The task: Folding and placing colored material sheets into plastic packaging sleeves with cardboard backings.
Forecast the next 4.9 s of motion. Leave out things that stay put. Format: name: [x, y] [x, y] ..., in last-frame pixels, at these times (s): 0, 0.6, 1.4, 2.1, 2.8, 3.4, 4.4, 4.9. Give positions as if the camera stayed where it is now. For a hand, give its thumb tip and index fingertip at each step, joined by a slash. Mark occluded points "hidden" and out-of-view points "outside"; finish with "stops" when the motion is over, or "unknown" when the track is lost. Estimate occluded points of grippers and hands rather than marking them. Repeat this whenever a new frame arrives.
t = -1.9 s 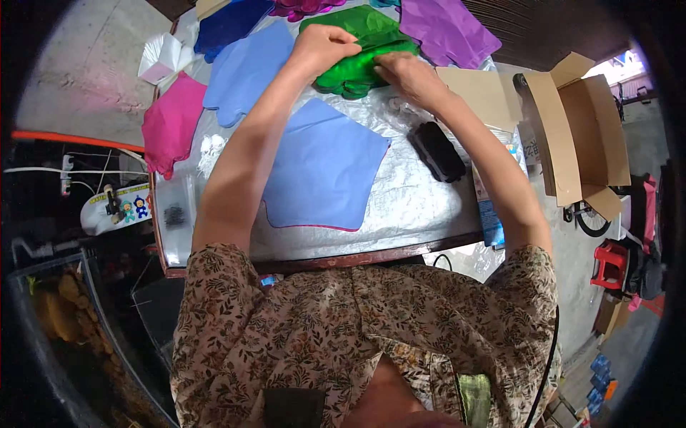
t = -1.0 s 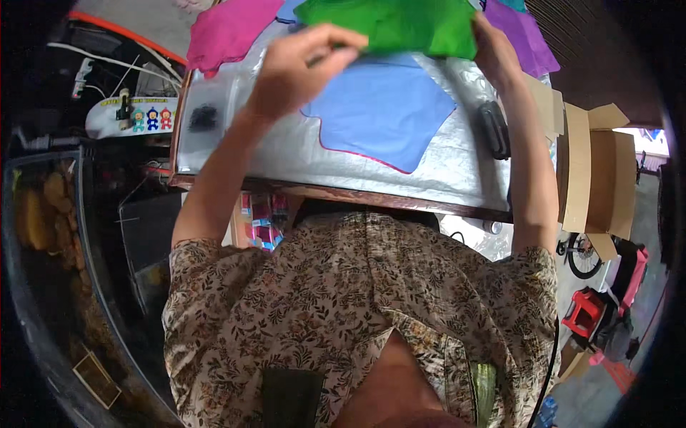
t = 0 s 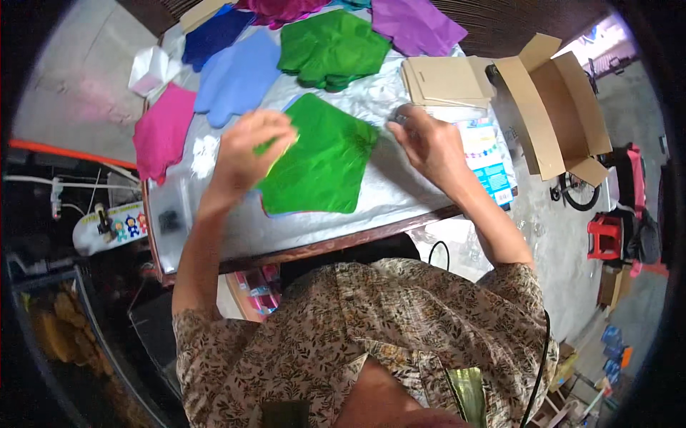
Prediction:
light purple foil sheet: [416, 24] [422, 20] [421, 20] [262, 90] [338, 137] [335, 153] [351, 199] [351, 199]
dark blue foil sheet: [214, 35] [214, 35] [214, 35] [214, 35] [214, 35] [214, 35] [188, 13] [216, 4]
left hand: [290, 144]/[289, 134] [421, 52]/[423, 49] [417, 29]/[407, 28] [275, 31]/[280, 25] [310, 160]/[316, 156] [252, 61]/[252, 53] [216, 20]/[212, 21] [208, 13]/[209, 10]
right hand: [398, 129]/[405, 119] [436, 77]/[443, 57] [423, 50]/[424, 37] [422, 22]/[403, 29] [368, 115]/[366, 103] [363, 180]/[350, 139] unknown

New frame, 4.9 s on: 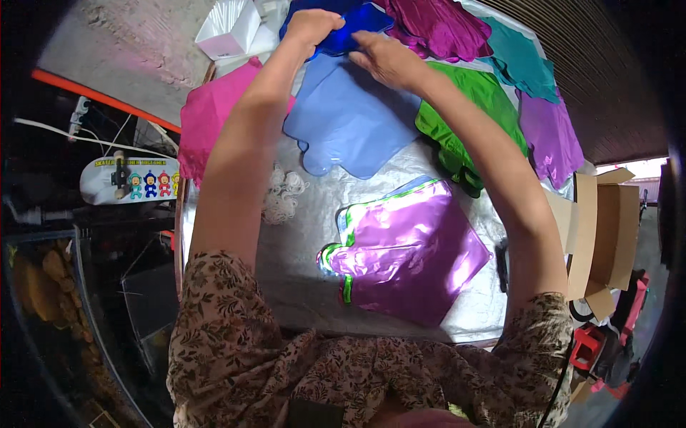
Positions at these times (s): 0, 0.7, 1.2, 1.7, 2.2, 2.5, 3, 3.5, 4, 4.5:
dark blue foil sheet: [345, 21] [378, 67] [428, 163] [426, 229] [409, 228] [413, 236] stops
magenta foil sheet: [437, 27] [437, 27] [437, 27] [437, 27] [437, 27] [437, 27] [412, 36] [418, 44] [418, 51] outside
right hand: [348, 61]/[349, 40] [331, 57]/[336, 43] [532, 105]/[486, 136] [469, 223]/[475, 227] [463, 236]/[466, 243] [486, 268]/[490, 268] [518, 202]/[517, 193] [483, 101]/[474, 84] [427, 66]/[426, 56] [412, 66]/[418, 54]

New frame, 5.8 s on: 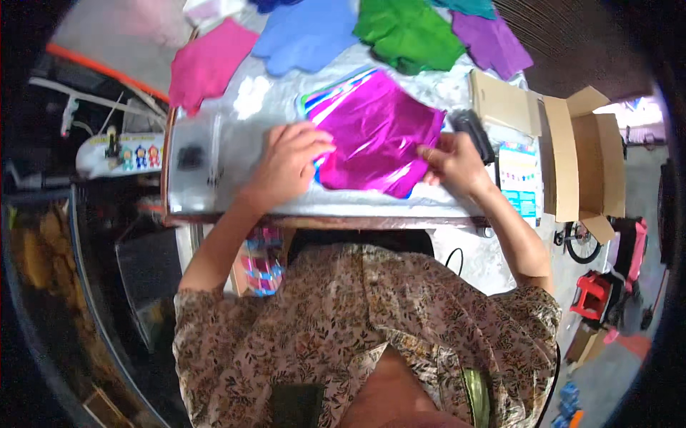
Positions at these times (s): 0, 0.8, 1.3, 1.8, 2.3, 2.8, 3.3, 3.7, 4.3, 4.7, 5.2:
teal foil sheet: [466, 6] outside outside outside outside outside [419, 67] [387, 92] [361, 93] [365, 91] [392, 87]
left hand: [306, 158]/[332, 146] outside outside outside outside outside [377, 85]/[395, 81] [289, 103]/[288, 89] [264, 114]/[261, 103] [259, 106]/[264, 104] [297, 97]/[287, 97]
right hand: [424, 148]/[425, 150] [520, 126]/[523, 109] [505, 57]/[499, 39] outside [446, 2]/outside outside [460, 51]/[428, 64] [425, 107]/[424, 106] [394, 114]/[393, 111] [401, 112]/[399, 110] [431, 112]/[428, 110]

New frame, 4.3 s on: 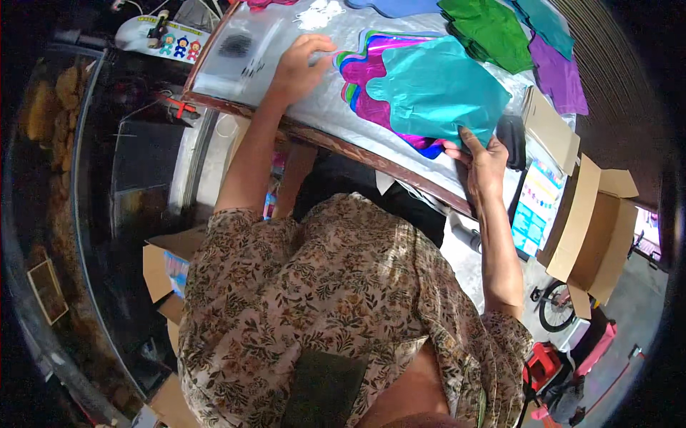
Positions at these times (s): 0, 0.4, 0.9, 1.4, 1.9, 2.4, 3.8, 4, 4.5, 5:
magenta foil sheet: [364, 88] [364, 88] [364, 88] [408, 99] [388, 94] [389, 95] hidden hidden hidden hidden
teal foil sheet: [442, 91] [446, 91] [472, 102] [470, 104] [460, 99] [454, 96] [449, 96] stops
left hand: [332, 60]/[334, 48] [331, 50]/[335, 51] [377, 60]/[366, 55] [394, 77]/[410, 49] [377, 74]/[402, 45] [389, 88]/[410, 57] [383, 83]/[401, 49] [380, 76]/[401, 46] stops
right hand: [462, 128]/[461, 125] [469, 130]/[466, 127] [496, 146]/[493, 143] [491, 147]/[489, 143] [502, 152]/[523, 123] [508, 136]/[521, 101] [512, 135]/[514, 99] stops

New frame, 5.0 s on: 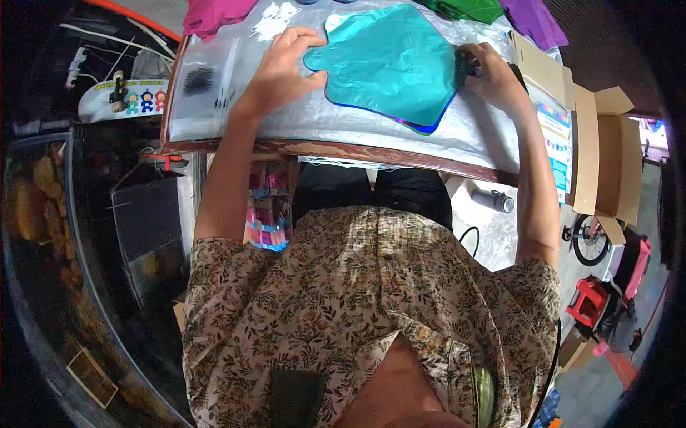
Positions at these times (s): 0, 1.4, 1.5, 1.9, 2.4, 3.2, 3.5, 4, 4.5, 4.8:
left hand: [319, 72]/[323, 43] [403, 120]/[406, 105] [409, 123]/[410, 109] [408, 125]/[412, 109] [318, 70]/[326, 44] [336, 107]/[318, 80] [338, 109]/[321, 84] [330, 63]/[314, 50] [337, 52]/[324, 41] [334, 49]/[322, 38]
right hand: [473, 78]/[462, 47] [473, 69]/[462, 56] [473, 68]/[463, 57] [449, 72]/[454, 43] [446, 80]/[456, 54] [446, 84]/[458, 57] [444, 84]/[458, 56] [442, 83]/[457, 56] [440, 83]/[456, 57] [434, 92]/[453, 56]

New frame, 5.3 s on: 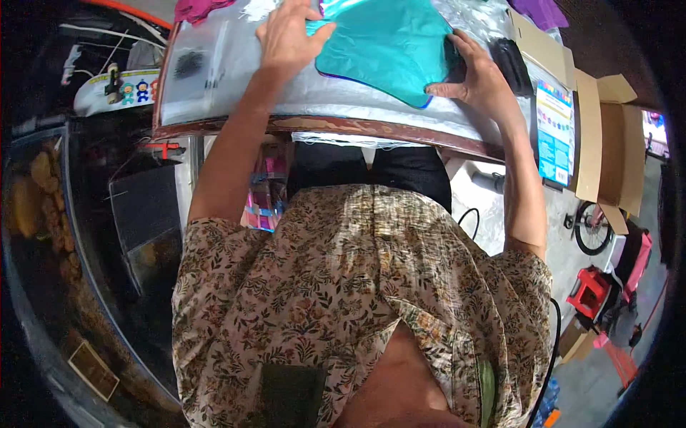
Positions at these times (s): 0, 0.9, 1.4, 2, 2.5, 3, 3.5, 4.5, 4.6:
teal foil sheet: [383, 45] [382, 41] [381, 43] [389, 42] [391, 36] [385, 26] [391, 34] [380, 30] [379, 30]
left hand: [328, 29]/[313, 17] [308, 47]/[317, 18] [311, 48]/[316, 21] [336, 72]/[348, 46] [359, 72]/[360, 68] [357, 65]/[357, 58] [340, 65]/[333, 50] [343, 58]/[324, 54] [345, 55]/[323, 55]
right hand: [430, 89]/[451, 32] [435, 78]/[456, 33] [435, 70]/[455, 31] [434, 70]/[453, 29] [435, 68]/[453, 30] [449, 74]/[442, 56] [455, 75]/[452, 64] [446, 65]/[460, 71] [447, 65]/[460, 72]

